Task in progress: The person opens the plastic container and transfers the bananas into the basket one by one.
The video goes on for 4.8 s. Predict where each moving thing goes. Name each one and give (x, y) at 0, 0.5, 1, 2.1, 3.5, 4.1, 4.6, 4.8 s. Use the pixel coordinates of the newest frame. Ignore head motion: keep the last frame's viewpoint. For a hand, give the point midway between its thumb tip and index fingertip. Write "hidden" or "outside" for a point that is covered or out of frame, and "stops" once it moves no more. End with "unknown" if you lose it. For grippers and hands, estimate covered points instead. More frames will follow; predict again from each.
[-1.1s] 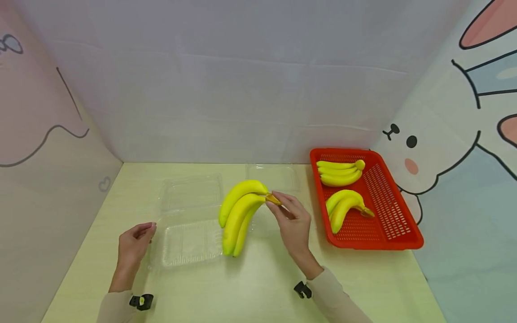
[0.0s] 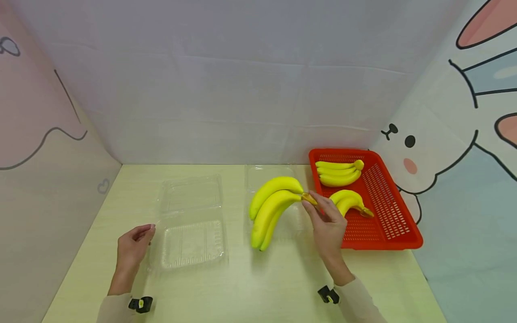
large yellow banana bunch: (272, 206) (288, 205) (305, 201) (345, 201) (373, 211) (372, 217) stops
right hand: (306, 200) (324, 201) (343, 199) (382, 205) (410, 218) (407, 220) (399, 220) (399, 220)

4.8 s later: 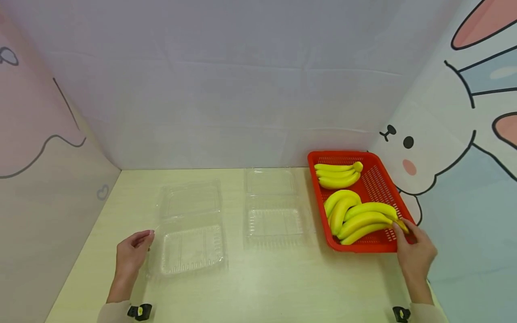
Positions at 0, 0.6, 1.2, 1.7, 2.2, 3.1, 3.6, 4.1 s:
clear plastic clamshell container: (189, 230) (189, 230) (189, 230) (190, 230) (190, 229) (191, 227) (193, 224) (197, 220)
left hand: (151, 234) (150, 234) (151, 234) (151, 234) (150, 234) (153, 231) (156, 227) (159, 222)
right hand: (399, 222) (394, 225) (392, 226) (392, 227) (393, 230) (390, 225) (381, 219) (372, 213)

